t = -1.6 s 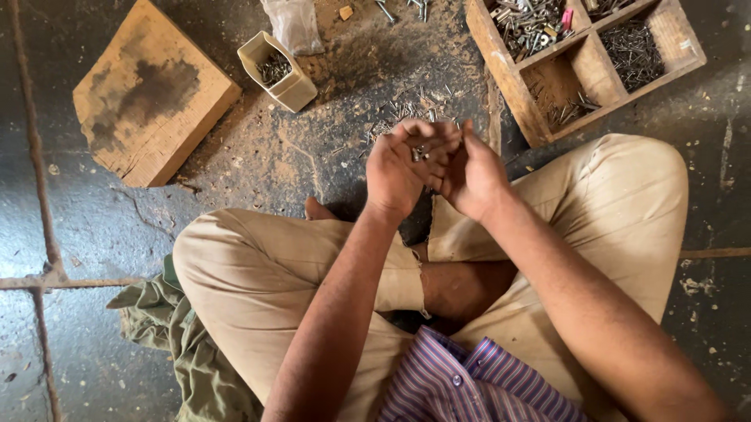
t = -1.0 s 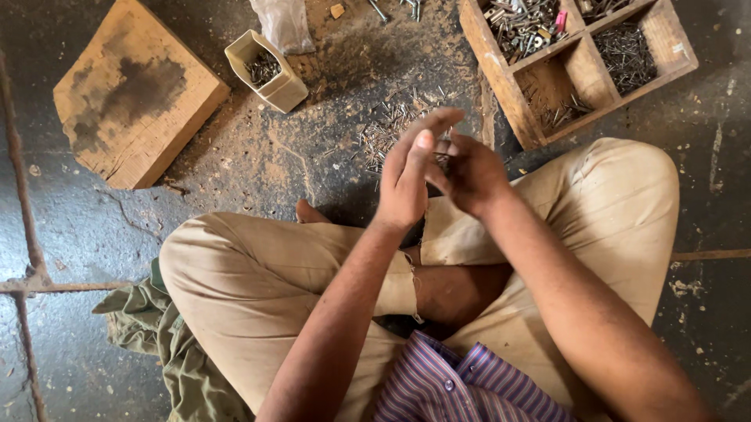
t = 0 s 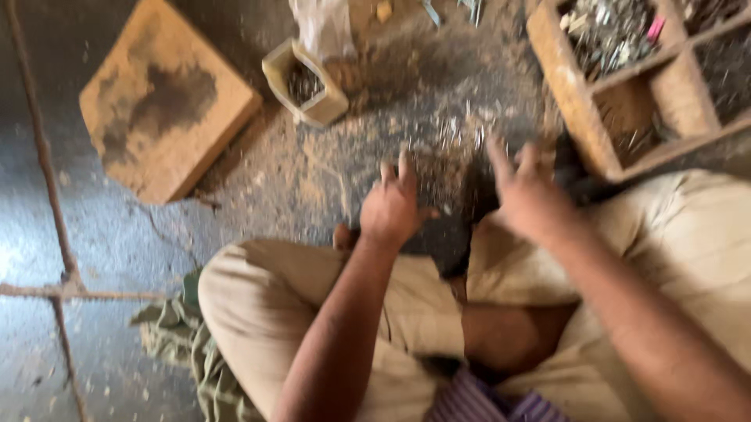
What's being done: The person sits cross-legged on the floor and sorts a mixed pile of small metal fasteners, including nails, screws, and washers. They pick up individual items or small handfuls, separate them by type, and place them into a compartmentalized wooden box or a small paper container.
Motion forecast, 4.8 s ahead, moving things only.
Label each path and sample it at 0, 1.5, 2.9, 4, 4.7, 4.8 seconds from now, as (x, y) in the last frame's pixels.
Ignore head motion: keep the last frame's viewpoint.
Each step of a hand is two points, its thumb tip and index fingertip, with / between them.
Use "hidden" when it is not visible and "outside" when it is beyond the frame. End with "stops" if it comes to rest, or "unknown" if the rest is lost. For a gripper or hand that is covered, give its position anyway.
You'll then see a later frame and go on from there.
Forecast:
bunch of small dark nails: (448, 162) (450, 127) (447, 132) (446, 148) stops
left hand: (437, 216)/(399, 147) (442, 163)/(441, 146) (439, 176)/(438, 140) (429, 187)/(403, 123) (443, 169)/(445, 147) (439, 167)/(439, 145)
right hand: (509, 207)/(499, 141) (459, 177)/(454, 131) (455, 186)/(461, 120) (507, 150)/(499, 107) (461, 173)/(463, 130) (464, 166)/(465, 122)

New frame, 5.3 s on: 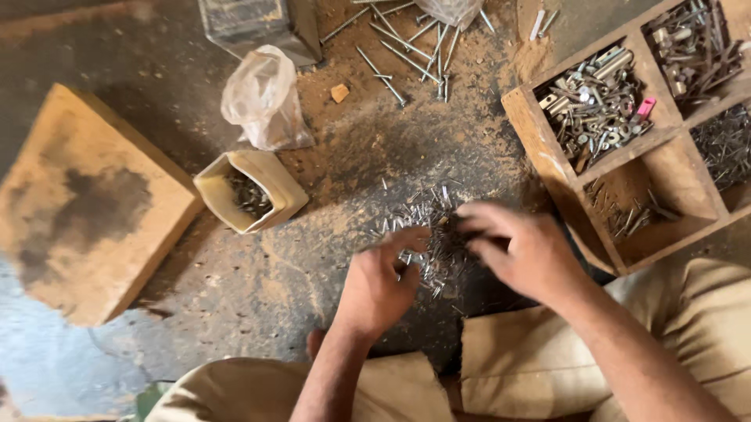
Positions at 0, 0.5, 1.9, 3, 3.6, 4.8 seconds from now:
bunch of small dark nails: (437, 244) (441, 267) stops
left hand: (412, 270)/(420, 226) (425, 289)/(422, 243) (402, 251)/(407, 249) (442, 282)/(421, 269) (414, 259)/(403, 241) (411, 282)/(422, 262)
right hand: (475, 247)/(465, 206) (476, 248)/(450, 232) (464, 239)/(461, 211) unknown

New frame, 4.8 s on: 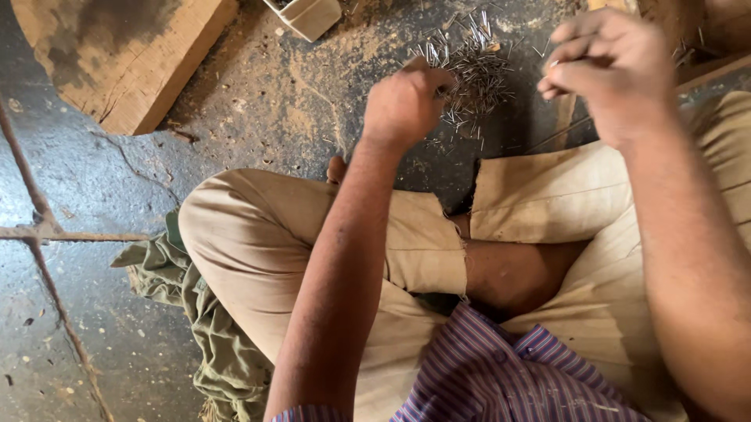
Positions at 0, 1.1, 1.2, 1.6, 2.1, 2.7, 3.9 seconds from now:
bunch of small dark nails: (469, 76) (469, 76) (469, 76) (470, 87) (489, 60) (491, 49) (491, 49)
right hand: (561, 69)/(561, 44) (552, 42)/(563, 26) (550, 46)/(558, 25) (472, 129)/(491, 49) (513, 65)/(524, 34) (510, 60)/(513, 30) (487, 87)/(492, 70)

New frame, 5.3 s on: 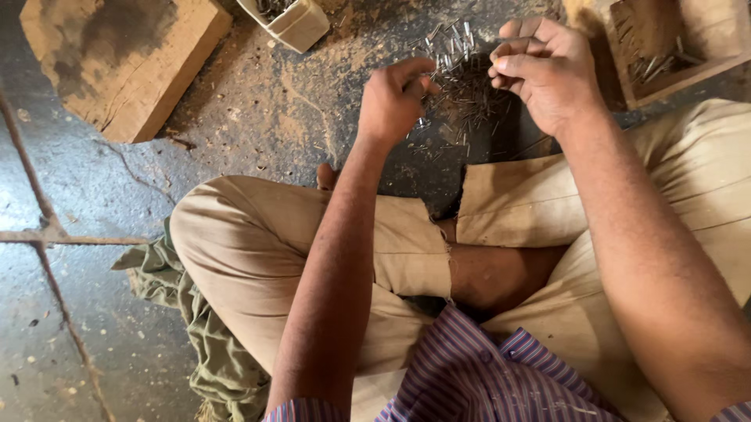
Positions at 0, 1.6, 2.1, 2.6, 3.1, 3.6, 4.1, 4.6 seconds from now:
bunch of small dark nails: (466, 84) (466, 84) (466, 84) (466, 84) (466, 84) (453, 58) (465, 86) (478, 89)
left hand: (422, 77)/(429, 57) (370, 21)/(362, 5) (479, 95)/(448, 45) (448, 119)/(435, 64) (421, 148)/(406, 131) (433, 101)/(413, 38) (420, 108)/(425, 40) (437, 125)/(435, 51)
right hand: (500, 59)/(503, 32) (535, 30)/(539, 15) unknown

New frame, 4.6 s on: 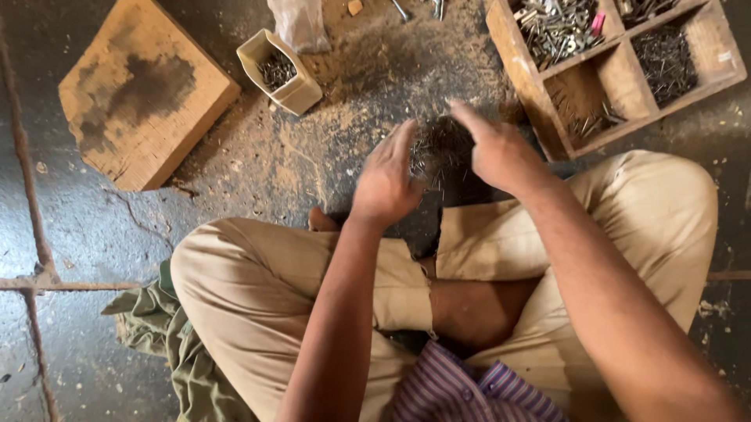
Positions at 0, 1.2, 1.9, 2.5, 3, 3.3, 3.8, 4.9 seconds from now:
bunch of small dark nails: (441, 150) (433, 156) (425, 161) (428, 154) (429, 149) (432, 147) (432, 150) (419, 145)
left hand: (413, 181)/(407, 122) (423, 203)/(389, 136) (416, 185)/(400, 135) (422, 193)/(393, 133) (422, 167)/(416, 140) (421, 155)/(418, 142) (420, 161)/(422, 141) (383, 142)/(389, 136)
right hand: (480, 147)/(459, 97) (452, 187)/(455, 111) (439, 187)/(445, 118) (456, 156)/(451, 109) (438, 165)/(428, 119) (438, 162)/(436, 125) (445, 158)/(437, 126) (412, 174)/(427, 115)

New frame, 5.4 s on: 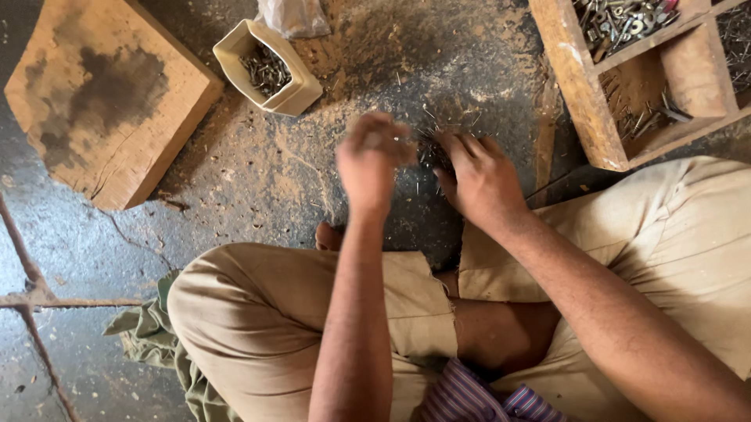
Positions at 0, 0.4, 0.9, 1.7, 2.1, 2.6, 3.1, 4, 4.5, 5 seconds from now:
bunch of small dark nails: (434, 150) (435, 155) (442, 168) (460, 206) (506, 230) (506, 218) (616, 126) (738, 25) stops
left hand: (380, 139)/(396, 119) (340, 113)/(385, 110) (402, 129)/(449, 136) (455, 187)/(489, 166) (484, 210)/(526, 146) (522, 221)/(529, 147) (540, 241)/(556, 154) (378, 124)/(367, 103) (400, 173)/(368, 134) (380, 143)/(374, 103)
right hand: (436, 170)/(442, 132) (441, 164)/(441, 133) (436, 174)/(427, 140) (578, 132)/(478, 121) (547, 167)/(481, 159) (523, 141)/(415, 149) (405, 235)/(405, 196) outside (460, 153)/(452, 144) (451, 158)/(443, 111)

